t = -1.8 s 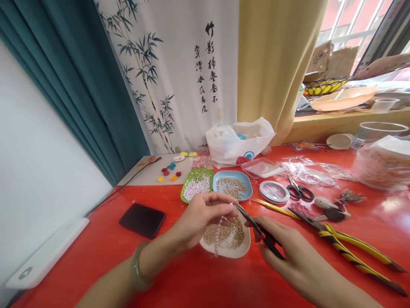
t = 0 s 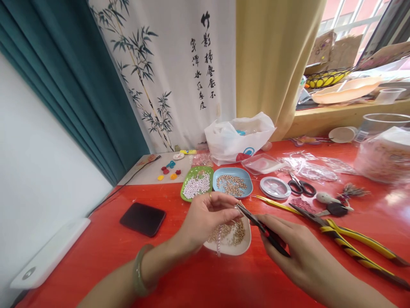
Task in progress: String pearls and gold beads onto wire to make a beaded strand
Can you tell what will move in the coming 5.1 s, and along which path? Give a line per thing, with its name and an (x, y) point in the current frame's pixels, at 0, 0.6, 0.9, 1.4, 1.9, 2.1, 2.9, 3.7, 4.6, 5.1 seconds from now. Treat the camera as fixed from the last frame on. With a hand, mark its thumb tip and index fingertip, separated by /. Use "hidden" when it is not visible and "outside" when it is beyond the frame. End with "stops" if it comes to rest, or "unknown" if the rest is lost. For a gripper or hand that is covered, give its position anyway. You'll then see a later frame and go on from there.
black-handled cutting pliers: (266, 231) (274, 225) (286, 217) (273, 236) (275, 248) stops
yellow and black long-nose pliers: (345, 237) (345, 237) (345, 237) (345, 237) (337, 232) (339, 232) (358, 236) (281, 221) (272, 229) (270, 227)
pearl and gold bead strand: (219, 234) (220, 230) (220, 229) (229, 230) (230, 231) (228, 234) (224, 237) (225, 237) (230, 248) (227, 249)
left hand: (241, 212)/(237, 205) (237, 208)/(237, 198) (235, 207)/(239, 195) (240, 213)/(239, 200) (239, 209)/(235, 201) (239, 212)/(238, 204) (241, 218)/(240, 209) (241, 216)/(239, 204) (254, 236)/(256, 221) (250, 234)/(252, 218)
right hand: (266, 237)/(255, 239) (270, 226)/(265, 226) (286, 222)/(285, 219) (275, 238)/(272, 229) (327, 232)/(336, 234) (331, 239)/(336, 236) (340, 233)/(323, 224) (286, 229)/(272, 215) (285, 226)/(275, 226) (277, 223)/(275, 227)

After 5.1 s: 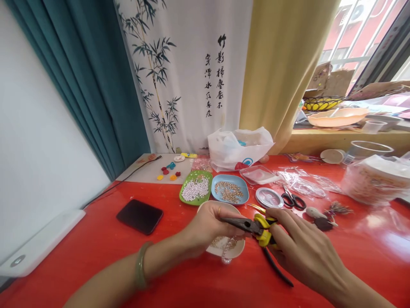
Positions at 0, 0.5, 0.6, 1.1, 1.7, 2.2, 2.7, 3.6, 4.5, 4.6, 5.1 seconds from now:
yellow and black long-nose pliers: (265, 231) hidden hidden hidden (318, 237) stops
pearl and gold bead strand: (225, 248) (226, 240) (226, 240) (226, 246) (211, 242) (214, 242) (216, 242) (206, 240) (214, 212) (215, 212) (218, 205)
left hand: (248, 236)/(249, 222) (244, 223)/(247, 212) (245, 224)/(248, 211) (247, 228)/(244, 213) (240, 224)/(236, 217) (241, 226)/(235, 222) (241, 227)/(236, 222) (239, 218)/(235, 216) (233, 216)/(232, 215) (231, 214)/(232, 215) (223, 195)/(228, 208)

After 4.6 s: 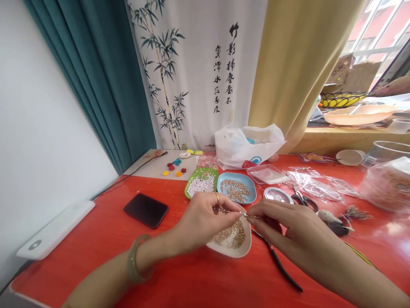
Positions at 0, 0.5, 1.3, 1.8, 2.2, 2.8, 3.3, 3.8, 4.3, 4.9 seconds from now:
pearl and gold bead strand: (223, 210) (225, 204) (238, 193) (242, 192) (251, 191) (251, 193) (255, 191) (249, 183) (218, 214) (224, 213)
left hand: (240, 213)/(241, 215) (232, 194)/(237, 207) (229, 198)/(232, 204) (222, 193)/(233, 204) (221, 198)/(231, 204) (228, 209)/(226, 213) (226, 210)/(226, 204) (208, 182)/(211, 182) (223, 192)/(224, 186) (224, 194)/(228, 184)
right hand: (257, 215)/(249, 223) (257, 199)/(255, 209) (268, 183)/(273, 194) (281, 176)/(281, 184) (289, 174)/(288, 179) (285, 175)/(284, 181) (290, 178)/(288, 183) (290, 171)/(284, 173) (229, 189)/(220, 190) (229, 196)/(224, 196)

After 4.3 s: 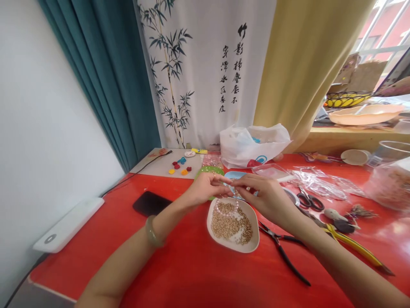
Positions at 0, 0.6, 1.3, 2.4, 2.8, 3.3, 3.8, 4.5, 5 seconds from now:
pearl and gold bead strand: (228, 211) (233, 210) (237, 218) (231, 226) (229, 228) stops
left hand: (233, 191)/(233, 185) (233, 192)/(237, 183) (240, 204)/(246, 198) (240, 204)/(238, 207) (233, 203)/(231, 204) (230, 203)/(229, 204) (229, 205)/(228, 205) (225, 197)/(229, 198) (208, 183)/(210, 184)
right hand: (239, 188)/(230, 189) (238, 194)/(232, 194) (237, 190)/(232, 194) (240, 193)/(237, 192) (245, 191)/(242, 193) (245, 186)/(244, 190) (247, 189)/(244, 191) (247, 189)/(242, 188) (246, 185)/(244, 187)

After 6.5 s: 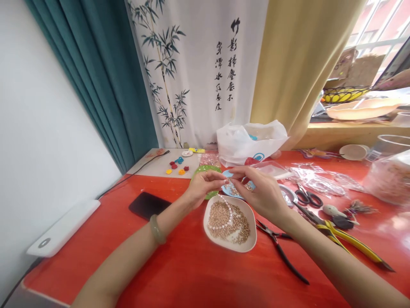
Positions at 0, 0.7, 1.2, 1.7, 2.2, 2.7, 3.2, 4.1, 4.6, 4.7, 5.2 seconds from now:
pearl and gold bead strand: (227, 225) (227, 225) (228, 224) (228, 224) (228, 224) (229, 223) (228, 224) (228, 224) (228, 224) (228, 224) (219, 219)
left hand: (227, 183)/(225, 179) (228, 184)/(224, 180) (229, 187)/(225, 186) (230, 191)/(228, 192) (230, 190)/(225, 192) (228, 183)/(228, 188) (215, 187)/(217, 187) (209, 193)/(214, 192) (210, 191)/(210, 192) (214, 187)/(213, 187) (223, 179)/(220, 178)
right hand: (235, 179)/(230, 173) (233, 182)/(227, 181) (229, 189)/(229, 190) (227, 194)/(231, 191) (226, 193)/(227, 191) (229, 188)/(229, 188) (233, 181)/(240, 184) (236, 178)/(241, 180) (233, 180)/(241, 180) (233, 179)/(240, 180) (232, 182)/(239, 183)

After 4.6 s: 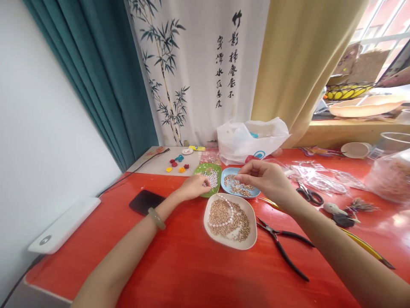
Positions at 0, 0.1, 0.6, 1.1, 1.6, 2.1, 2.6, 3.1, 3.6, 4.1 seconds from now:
pearl and gold bead strand: (228, 222) (228, 222) (219, 217) (213, 215) (211, 215) (211, 214) (212, 214) (210, 221) stops
left hand: (210, 189)/(210, 190) (214, 184)/(213, 185) (223, 177)/(220, 176) (225, 178)/(221, 175) (228, 178)/(223, 177) (228, 179)/(224, 178) (230, 179)/(230, 177) (231, 180)/(235, 183) (237, 189)/(235, 187) (234, 184)/(232, 181)
right hand: (233, 178)/(241, 178) (234, 177)/(241, 178) (232, 180)/(239, 181) (231, 182)/(236, 182) (227, 183)/(232, 186) (227, 183)/(231, 186) (231, 180)/(235, 183) (230, 182)/(234, 178) (238, 184)/(231, 185) (259, 195)/(252, 187)

